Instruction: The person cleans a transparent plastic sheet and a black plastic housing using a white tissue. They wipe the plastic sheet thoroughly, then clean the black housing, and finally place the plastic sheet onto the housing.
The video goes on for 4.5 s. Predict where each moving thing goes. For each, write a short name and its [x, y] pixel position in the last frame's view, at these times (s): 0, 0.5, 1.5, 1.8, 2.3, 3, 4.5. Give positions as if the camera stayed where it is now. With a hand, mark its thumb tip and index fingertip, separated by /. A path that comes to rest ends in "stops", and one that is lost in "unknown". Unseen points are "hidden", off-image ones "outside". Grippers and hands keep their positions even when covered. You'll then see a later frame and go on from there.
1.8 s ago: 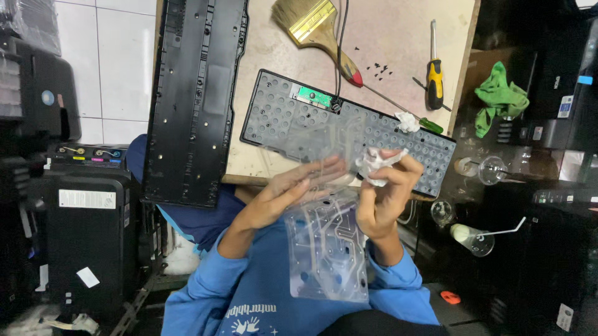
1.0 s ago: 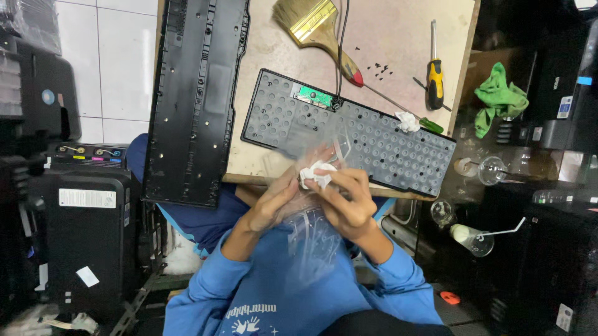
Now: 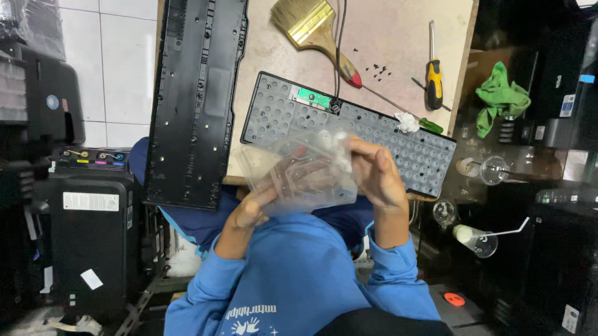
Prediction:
transparent keyboard membrane sheet: [304, 173] [299, 170] [299, 167] [307, 171] [314, 183] [221, 175] [380, 133]
crumpled white tissue: [335, 141] [390, 144] [351, 163] [362, 171] [397, 151] hidden [497, 206]
left hand: [287, 180]/[309, 144] [282, 176]/[303, 147] [271, 164]/[294, 133] [306, 184]/[300, 154] [310, 195]/[300, 199] [168, 153]/[155, 134] [295, 91]/[267, 45]
right hand: [383, 150]/[337, 148] [393, 161]/[391, 149] [374, 154]/[349, 142] [331, 166]/[345, 164] [404, 140]/[411, 140] [356, 240]/[339, 232] [491, 213]/[491, 211]

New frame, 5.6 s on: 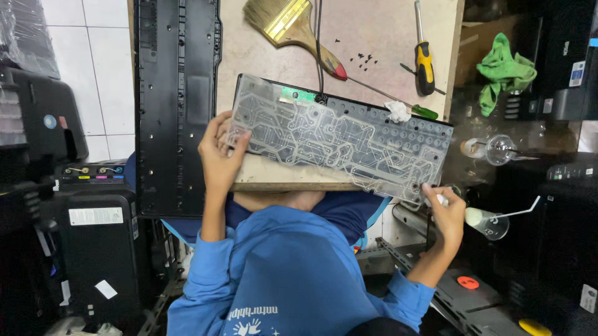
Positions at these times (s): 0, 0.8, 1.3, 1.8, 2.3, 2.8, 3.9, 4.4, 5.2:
transparent keyboard membrane sheet: [336, 140] [334, 134] [335, 137] [336, 138] [344, 137] [344, 136] [282, 144] [279, 110] [276, 51]
crumpled white tissue: [443, 199] [437, 186] [454, 180] [342, 119] [310, 144] [404, 179] [320, 216] [306, 200] [311, 205]
left hand: [249, 135]/[233, 114] [246, 136]/[236, 128] [259, 150]/[256, 135] [265, 139]/[219, 118] [299, 139]/[298, 143] [297, 137]/[294, 142] [257, 135]/[245, 126] unknown
right hand: [424, 188]/[428, 193] [428, 168]/[432, 175] [454, 179]/[462, 177] [332, 142]/[338, 128] [324, 159]/[313, 153] [401, 156]/[419, 157] [312, 213]/[305, 218] [302, 207]/[301, 193] [304, 207]/[306, 201]

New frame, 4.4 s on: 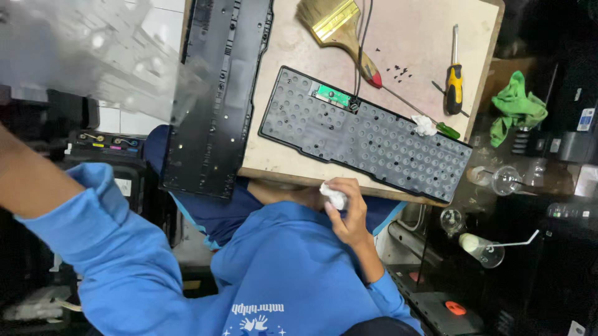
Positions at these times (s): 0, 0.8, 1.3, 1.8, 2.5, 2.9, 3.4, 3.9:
transparent keyboard membrane sheet: [317, 107] [323, 51] [319, 55] stops
crumpled white tissue: [334, 195] [336, 202] [236, 132] [181, 110] [172, 181] [173, 190] [205, 138] [205, 166]
right hand: [329, 202]/[330, 188] [329, 203]/[331, 197] [240, 136]/[233, 128] [188, 111]/[183, 109] [177, 188]/[171, 182] [178, 197]/[175, 192] [221, 145]/[207, 140] [216, 165]/[202, 158]

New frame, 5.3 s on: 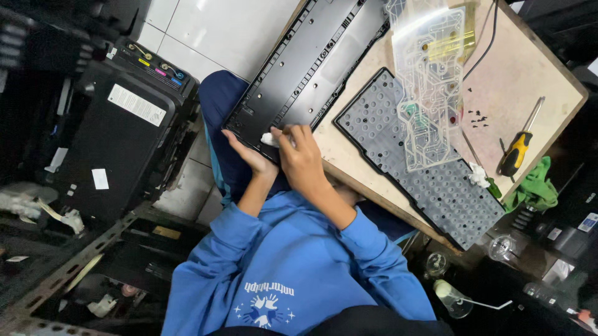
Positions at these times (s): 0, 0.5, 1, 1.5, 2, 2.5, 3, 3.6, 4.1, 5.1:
crumpled white tissue: [269, 139] [269, 133] [278, 133] [271, 146] [284, 163] [330, 52] [287, 85] [355, 52] [329, 83] [432, 181]
black plastic keyboard housing: [306, 67] [305, 66] [305, 68] [306, 65] [307, 63] [305, 65] [303, 58] [296, 86] [292, 85] [299, 67]
left hand: [226, 129]/[243, 111] [224, 127]/[240, 111] [224, 127]/[241, 109] [223, 131]/[233, 118] [228, 125]/[242, 111] [259, 123]/[249, 116] [245, 119]/[246, 123] [233, 168]/[233, 165] [237, 163]/[233, 160] [270, 176]/[280, 178]
right hand: [280, 138]/[273, 132] [272, 144]/[271, 135] [280, 144]/[277, 139] [274, 160]/[271, 160] [283, 161]/[282, 157] [330, 49]/[331, 35] [292, 81]/[291, 84] [357, 58]/[356, 54] [325, 91]/[326, 91] [456, 139]/[450, 132]

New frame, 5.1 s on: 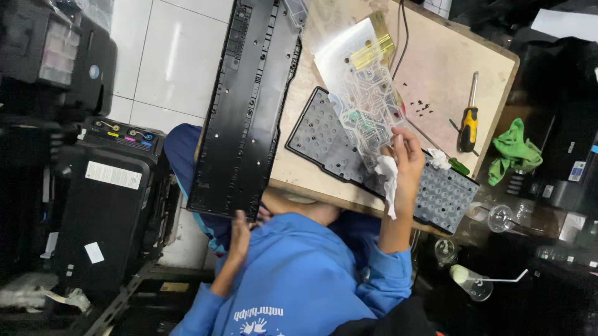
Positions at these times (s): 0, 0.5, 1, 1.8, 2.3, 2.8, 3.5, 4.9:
transparent keyboard membrane sheet: [355, 84] [351, 81] [331, 123] [327, 123] [320, 121] [327, 120] [332, 130] [255, 114]
crumpled white tissue: [388, 179] [376, 213] [403, 231] [315, 126] [322, 87] [312, 154] [377, 206] [290, 202]
left hand: [245, 210]/[257, 210] [317, 68]/[305, 62] [311, 116]/[304, 100] [312, 153]/[305, 103] [328, 152]/[301, 101] [315, 155]/[301, 102] [322, 140]/[312, 108] [238, 87]/[235, 51]
right hand: [397, 136]/[391, 130] [371, 165]/[368, 182] [410, 209]/[398, 173] [314, 137]/[318, 129] [327, 91]/[319, 81] [316, 141]/[304, 138] [361, 196]/[381, 194] [275, 188]/[267, 173]

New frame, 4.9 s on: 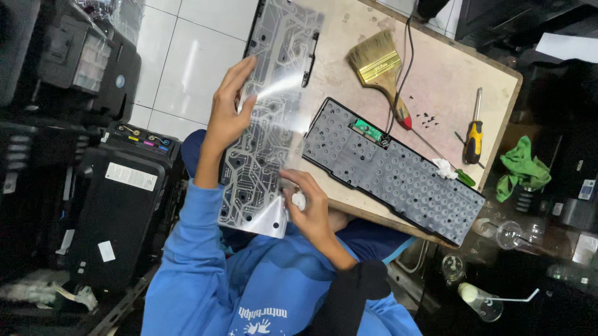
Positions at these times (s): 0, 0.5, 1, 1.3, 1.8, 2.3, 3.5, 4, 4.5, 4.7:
crumpled white tissue: [299, 200] [291, 187] [289, 184] [293, 183] [292, 188] [293, 183] [285, 185] [288, 185] [291, 184] [295, 181]
left hand: [255, 92]/[255, 58] [240, 102]/[231, 76] [212, 136]/[218, 128] [210, 146]/[216, 137] [224, 127]/[233, 124] [249, 95]/[246, 64] [248, 108]/[245, 83] [235, 126]/[231, 103] [219, 150]/[215, 131] [220, 152]/[215, 135]
right hand: [285, 186]/[279, 172] [276, 177]/[273, 162] [274, 174]/[272, 157] [277, 172]/[276, 157] [276, 179]/[274, 162] [278, 173]/[273, 159] [272, 177]/[270, 155] [273, 179]/[271, 156] [277, 178]/[274, 155] [280, 176]/[277, 154]

